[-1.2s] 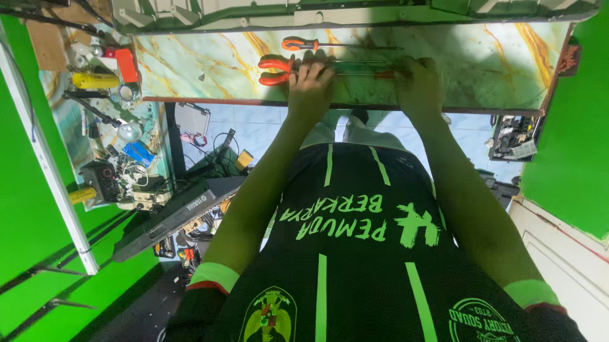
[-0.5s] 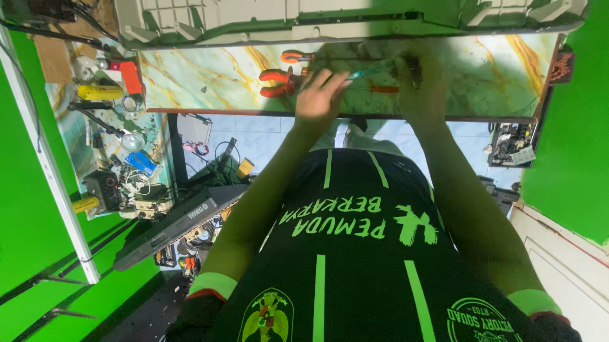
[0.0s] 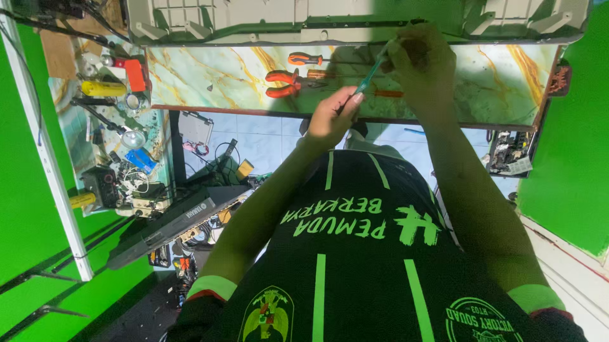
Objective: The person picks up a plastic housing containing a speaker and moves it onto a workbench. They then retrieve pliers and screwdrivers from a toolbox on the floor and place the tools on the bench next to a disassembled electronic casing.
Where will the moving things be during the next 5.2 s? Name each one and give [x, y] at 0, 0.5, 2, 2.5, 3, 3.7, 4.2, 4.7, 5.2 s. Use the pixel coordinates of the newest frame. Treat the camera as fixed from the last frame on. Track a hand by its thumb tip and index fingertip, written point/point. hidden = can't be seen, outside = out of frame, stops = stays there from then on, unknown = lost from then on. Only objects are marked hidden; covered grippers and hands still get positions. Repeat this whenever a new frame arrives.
translucent teal toothbrush-like tool: [374, 68] [368, 66] [364, 82] [368, 80] [370, 80] [368, 79] [360, 86] stops
left hand: [359, 99]/[366, 97] [351, 96]/[358, 95] [330, 86]/[333, 77] [337, 88]/[333, 73] [336, 85]/[332, 85] [338, 77]/[337, 69] [287, 81]/[284, 93] [125, 197]/[105, 183] [67, 318]/[55, 314]
right hand: [394, 47]/[398, 37] [376, 55]/[392, 39] [400, 86]/[397, 79] [406, 83]/[406, 76] [417, 76]/[413, 76] [406, 88]/[409, 75] [387, 49]/[381, 59] [197, 123]/[187, 112] [88, 232]/[81, 225]

